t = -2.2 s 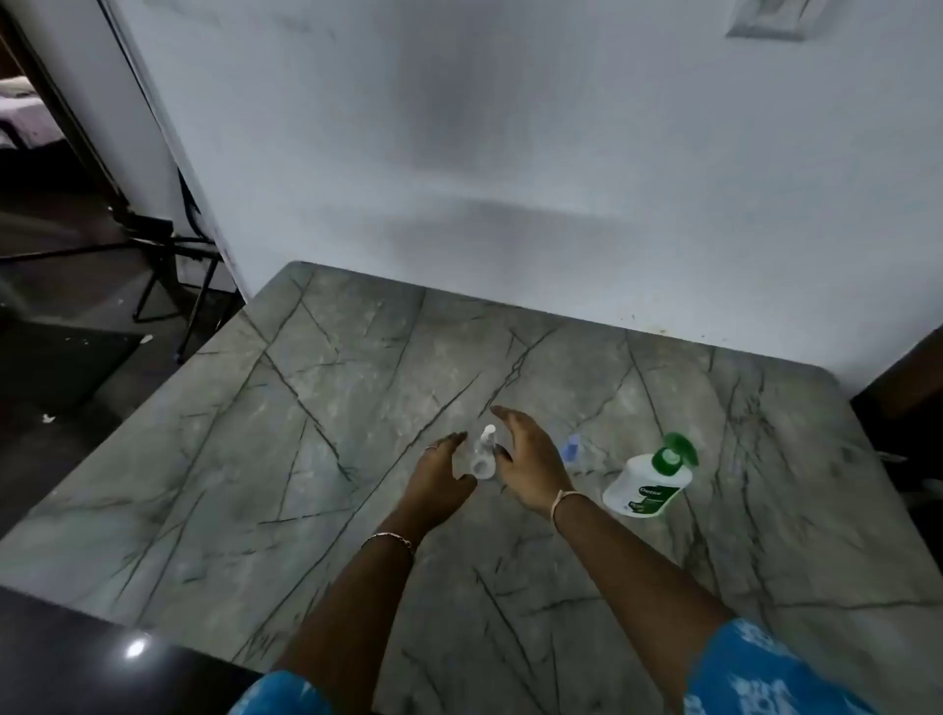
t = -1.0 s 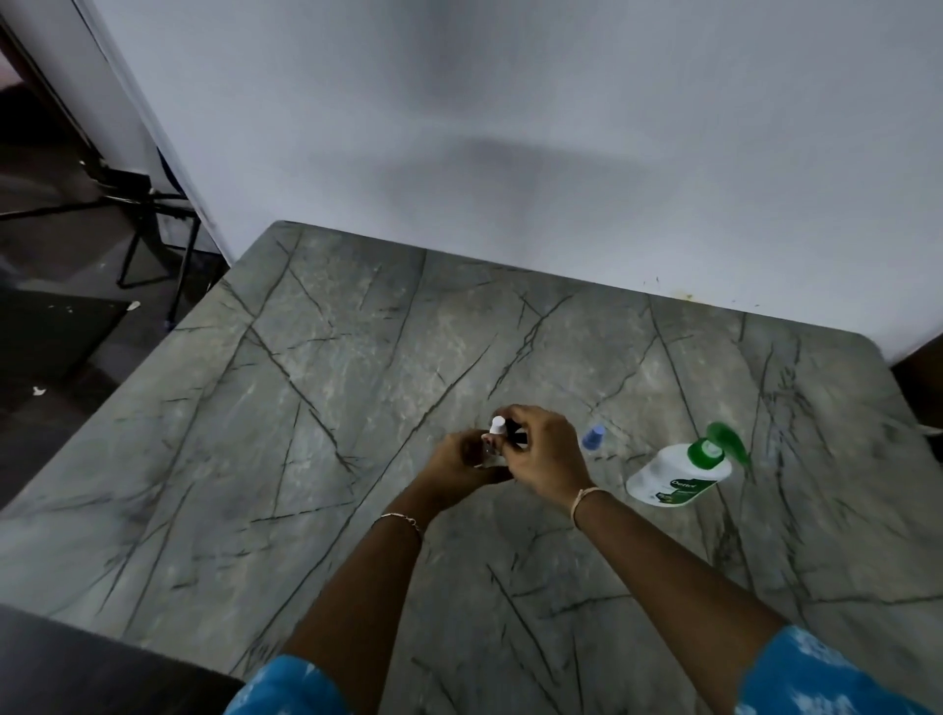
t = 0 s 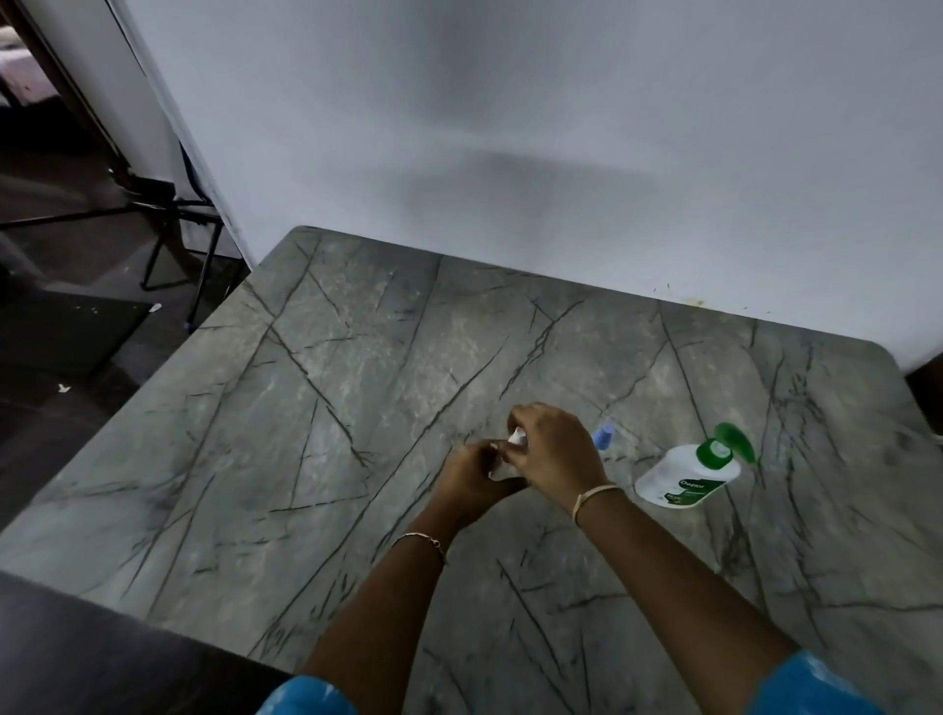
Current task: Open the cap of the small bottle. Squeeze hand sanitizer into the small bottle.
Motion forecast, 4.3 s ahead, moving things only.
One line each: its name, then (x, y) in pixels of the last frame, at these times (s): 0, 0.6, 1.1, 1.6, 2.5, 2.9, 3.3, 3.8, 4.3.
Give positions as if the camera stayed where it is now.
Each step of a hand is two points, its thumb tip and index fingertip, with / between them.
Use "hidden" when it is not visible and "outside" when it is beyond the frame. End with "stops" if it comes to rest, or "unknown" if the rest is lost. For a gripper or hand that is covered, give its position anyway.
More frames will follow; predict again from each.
small clear plastic bottle: (502, 466) (507, 470) (506, 475) (515, 470) (530, 489) (537, 490) (543, 490) (576, 493) (622, 513)
white spray cap with dip tube: (517, 438) (519, 454) (519, 458) (534, 451) (623, 499) (612, 496) (617, 489) (627, 489) (627, 489)
left hand: (528, 478)/(516, 457) (529, 480)/(518, 449) (530, 492)/(520, 458) (533, 490)/(518, 455) (548, 513)/(531, 467) (552, 514)/(537, 472) (563, 514)/(541, 471) (596, 517)/(576, 471) (642, 553)/(627, 491)
right hand: (503, 439)/(509, 427) (512, 464)/(501, 439) (510, 456)/(516, 439) (538, 454)/(525, 437) (609, 502)/(619, 491) (610, 504)/(611, 487) (612, 511)/(621, 490) (726, 525)/(716, 521) (689, 492)/(712, 447)

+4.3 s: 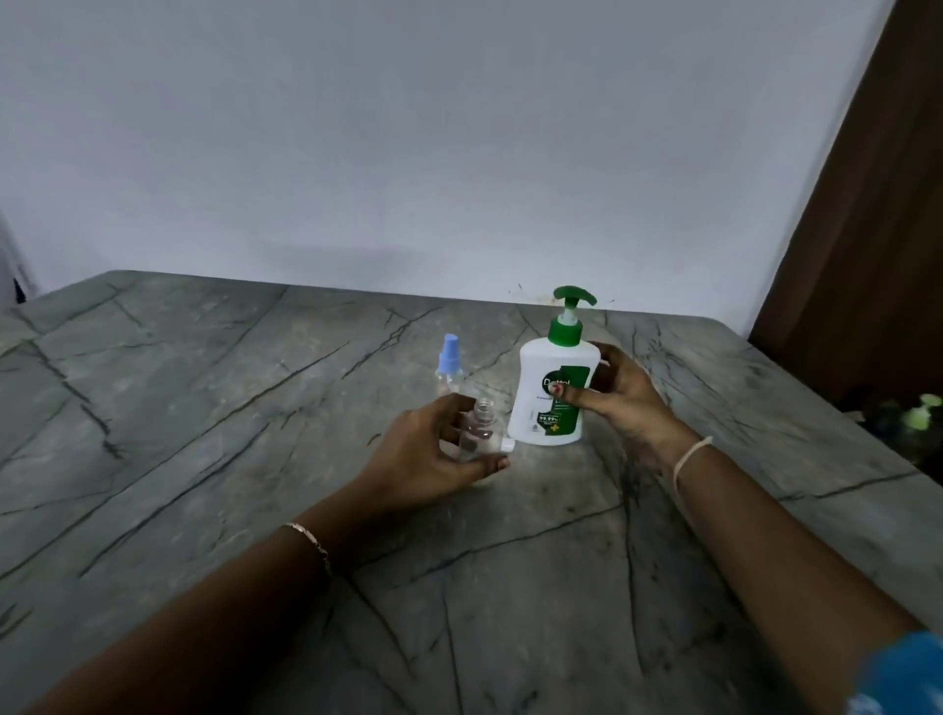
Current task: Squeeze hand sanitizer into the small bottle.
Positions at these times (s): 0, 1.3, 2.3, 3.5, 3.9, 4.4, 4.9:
small clear plastic bottle: (482, 429) (490, 459) (493, 467) stops
white and green sanitizer pump bottle: (554, 388) (587, 462) (594, 467) (598, 474) (594, 468) (592, 472) (595, 475)
left hand: (510, 463)/(487, 410) (513, 485)/(491, 436) (514, 469)/(494, 411) (517, 460)/(499, 414) (519, 457)/(497, 413) (516, 451)/(496, 416) (512, 448)/(498, 413)
right hand: (555, 393)/(570, 352) (544, 445)/(604, 309) (543, 473)/(515, 386) (553, 474)/(509, 385) (543, 467)/(507, 391) (540, 476)/(503, 379) (541, 468)/(501, 378)

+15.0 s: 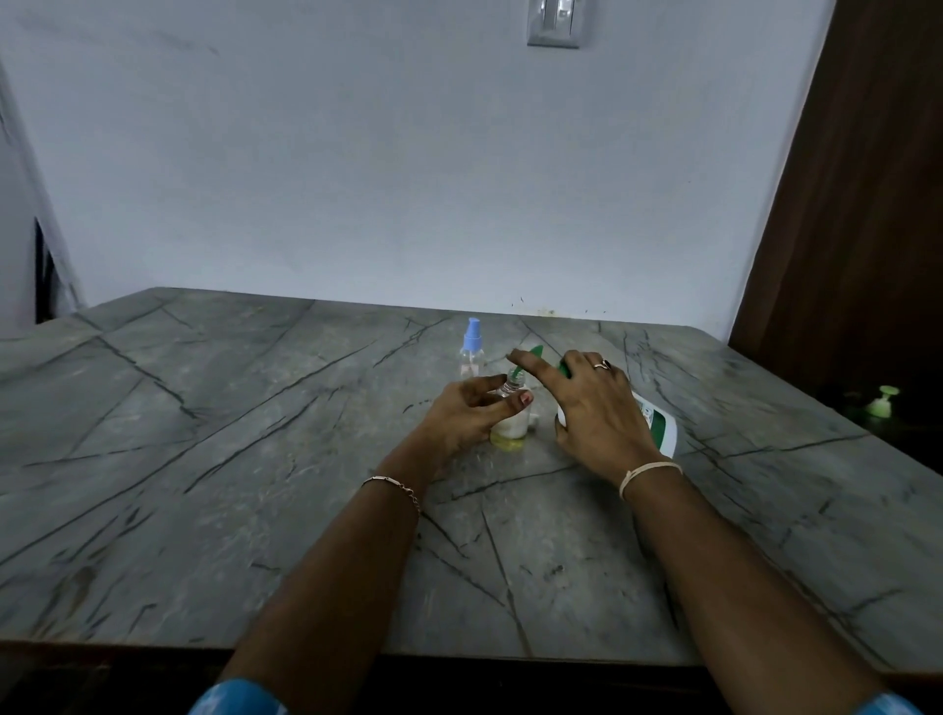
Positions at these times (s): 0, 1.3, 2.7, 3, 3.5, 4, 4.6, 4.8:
left hand: (529, 395)/(512, 378) (531, 394)/(522, 387) (536, 396)/(513, 377) (531, 435)/(504, 377) (529, 449)/(507, 373) stops

